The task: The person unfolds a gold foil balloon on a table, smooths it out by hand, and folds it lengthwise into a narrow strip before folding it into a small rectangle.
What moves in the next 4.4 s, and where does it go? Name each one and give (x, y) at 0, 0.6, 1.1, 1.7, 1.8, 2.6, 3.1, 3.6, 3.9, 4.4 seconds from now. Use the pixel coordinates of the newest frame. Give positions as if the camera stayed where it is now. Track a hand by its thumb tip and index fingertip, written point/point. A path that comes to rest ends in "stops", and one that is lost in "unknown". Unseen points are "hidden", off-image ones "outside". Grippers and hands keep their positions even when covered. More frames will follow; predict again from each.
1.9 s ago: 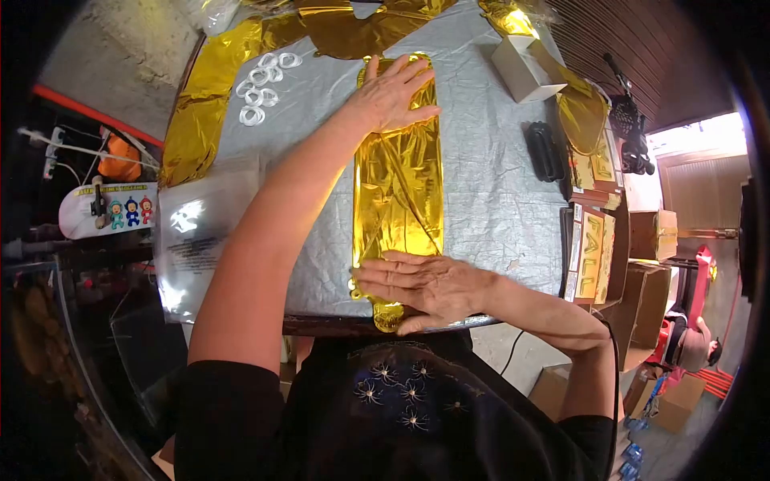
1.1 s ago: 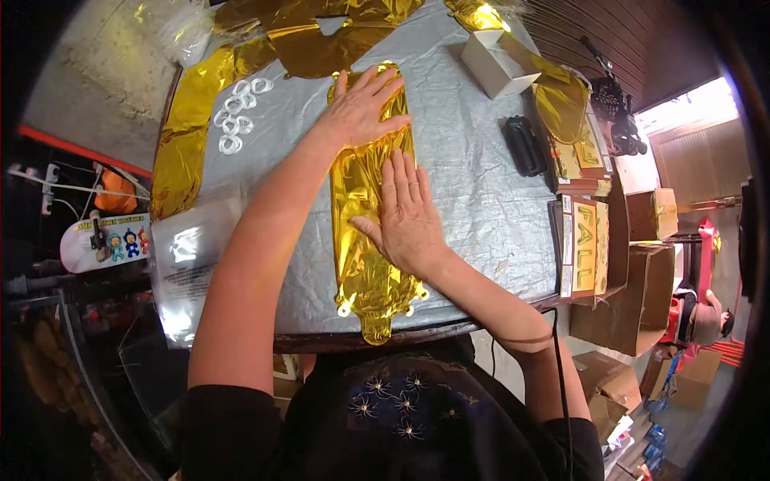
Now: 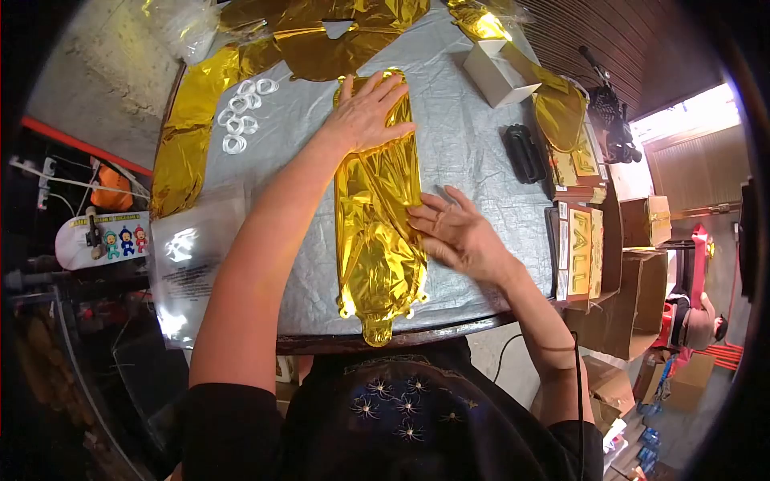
left hand: (411, 128)/(402, 84) (412, 124)/(402, 79) (398, 173)/(402, 138) (408, 202)/(386, 142) unknown
right hand: (426, 247)/(413, 219) (417, 193)/(412, 173) (417, 197)/(412, 176) (402, 140)/(421, 113) (401, 124)/(420, 98) (428, 183)/(409, 165) (427, 183)/(408, 164) (425, 189)/(404, 170) (430, 190)/(401, 170) (426, 198)/(404, 172)

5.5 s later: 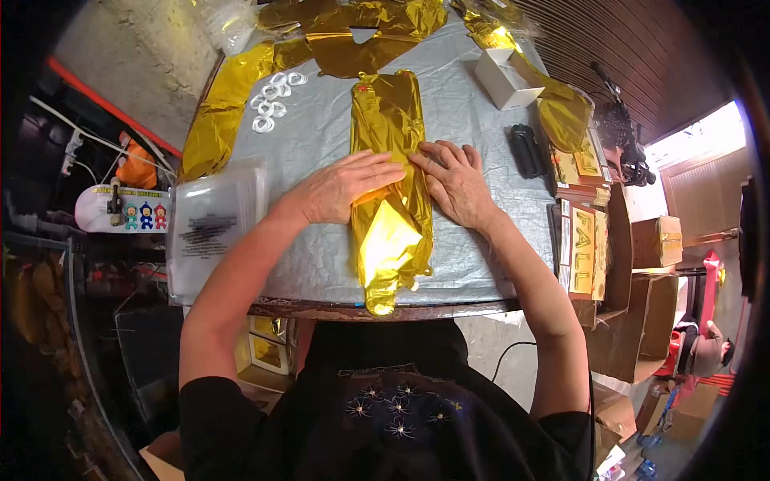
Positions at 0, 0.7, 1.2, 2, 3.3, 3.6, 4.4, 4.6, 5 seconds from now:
gold foil balloon: (392, 186) (393, 117) (390, 112) (380, 119) (384, 127) stops
left hand: (376, 202)/(405, 176) (375, 146)/(375, 147) (360, 173)/(356, 162) (357, 156)/(348, 157) (357, 166)/(341, 172) (359, 168)/(341, 164) (378, 167)/(372, 132) (374, 156)/(368, 125) (381, 130)/(371, 99)
right hand: (432, 180)/(416, 153) (421, 171)/(422, 161) (421, 167)/(421, 158) (419, 166)/(424, 164) (422, 163)/(428, 167) (423, 166)/(429, 168) (384, 152)/(407, 117) unknown

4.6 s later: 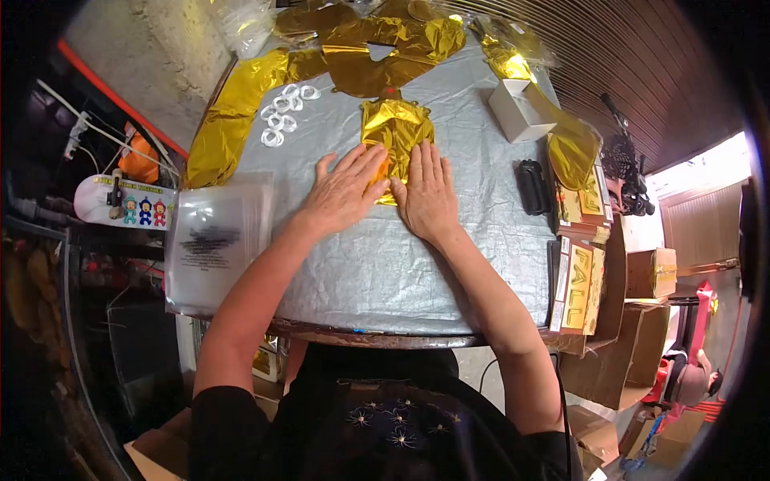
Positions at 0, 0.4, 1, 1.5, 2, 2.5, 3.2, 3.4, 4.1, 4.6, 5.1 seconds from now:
gold foil balloon: (397, 150) (398, 151) (391, 151) (398, 151) (400, 152) (399, 149) (412, 149) (413, 148) (423, 137) (397, 283) (405, 250)
left hand: (383, 184)/(379, 150) (391, 156)/(384, 122) (367, 141)/(366, 113) (383, 196)/(371, 145) unknown

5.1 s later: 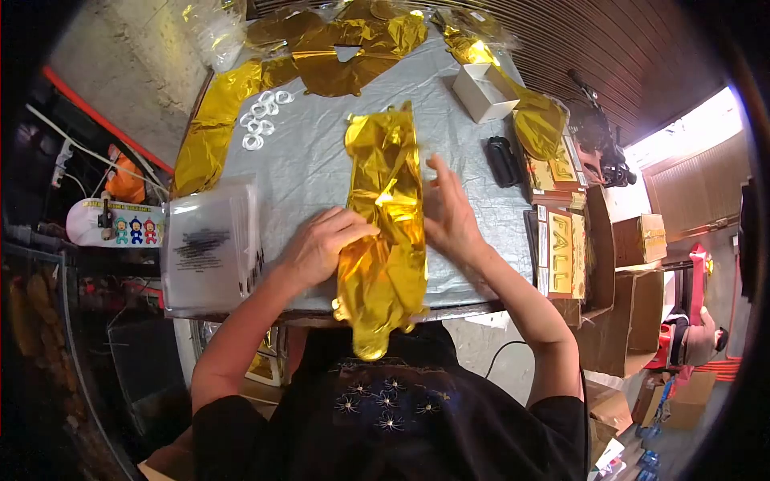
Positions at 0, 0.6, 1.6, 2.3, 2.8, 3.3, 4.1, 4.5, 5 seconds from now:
gold foil balloon: (384, 228) (383, 207) stops
left hand: (361, 249)/(371, 232) (353, 171)/(377, 157) (389, 169)/(403, 156) (388, 170)/(402, 157) (388, 169)/(400, 153) (384, 167)/(405, 153) (385, 167)/(405, 142) (332, 223)/(358, 200) (375, 229)/(395, 191)
right hand: (415, 216)/(436, 159) (423, 217)/(410, 193) (401, 210)/(407, 176) (409, 155)/(424, 156) (407, 148)/(428, 149) (407, 175)/(429, 170) (429, 192)/(409, 182) stops

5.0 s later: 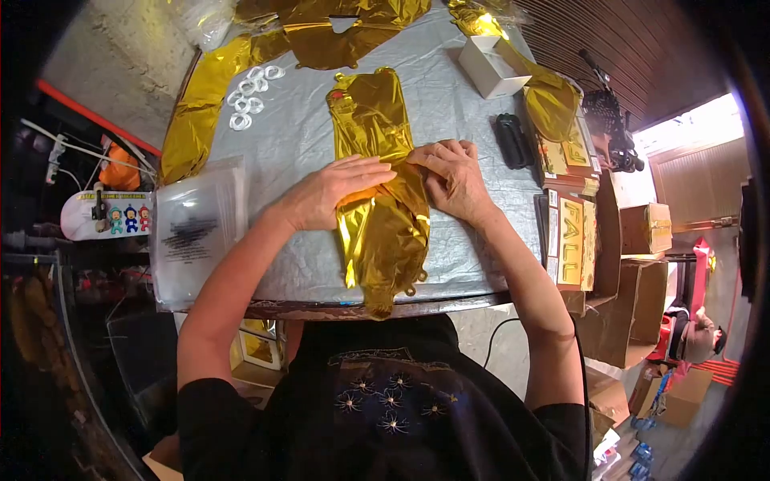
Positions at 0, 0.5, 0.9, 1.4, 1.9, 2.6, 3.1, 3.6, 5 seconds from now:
gold foil balloon: (380, 189) (377, 104) (373, 105) (370, 107) (372, 116) (371, 115) (367, 115) (374, 123) (364, 124)
left hand: (372, 214)/(395, 172) (353, 121)/(357, 136) (363, 145)/(361, 151) (362, 139)/(356, 142) (342, 157)/(333, 159) (341, 162)/(325, 168) (340, 165)/(325, 168) (393, 93)/(411, 81) (389, 87)/(392, 75)
right hand: (426, 176)/(414, 160) (411, 164)/(415, 161) (412, 161)/(417, 159) (409, 169)/(416, 164) (410, 159)/(414, 161) (407, 155)/(416, 153) (409, 152)/(420, 150) (411, 154)/(423, 147) (407, 153)/(407, 133)

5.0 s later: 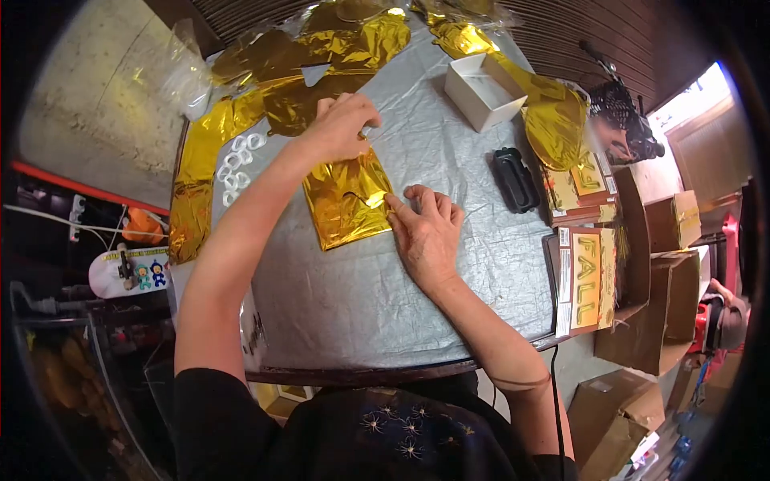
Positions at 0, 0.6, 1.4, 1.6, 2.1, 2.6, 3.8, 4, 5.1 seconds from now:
gold foil balloon: (346, 192) (355, 186) (356, 184) (356, 184) (353, 186) (357, 181) (356, 182) (356, 181) (357, 187)
left hand: (369, 144)/(371, 128) (363, 210)/(347, 167) (365, 214)/(344, 164) (368, 216)/(349, 167) (385, 217)/(352, 160) unknown
right hand: (395, 219)/(391, 198) (402, 212)/(407, 192) (379, 161)/(381, 167) (378, 154)/(381, 160) (379, 155)/(382, 160) (376, 167)/(384, 166) (380, 160)/(383, 150) (381, 151)/(384, 135) unknown

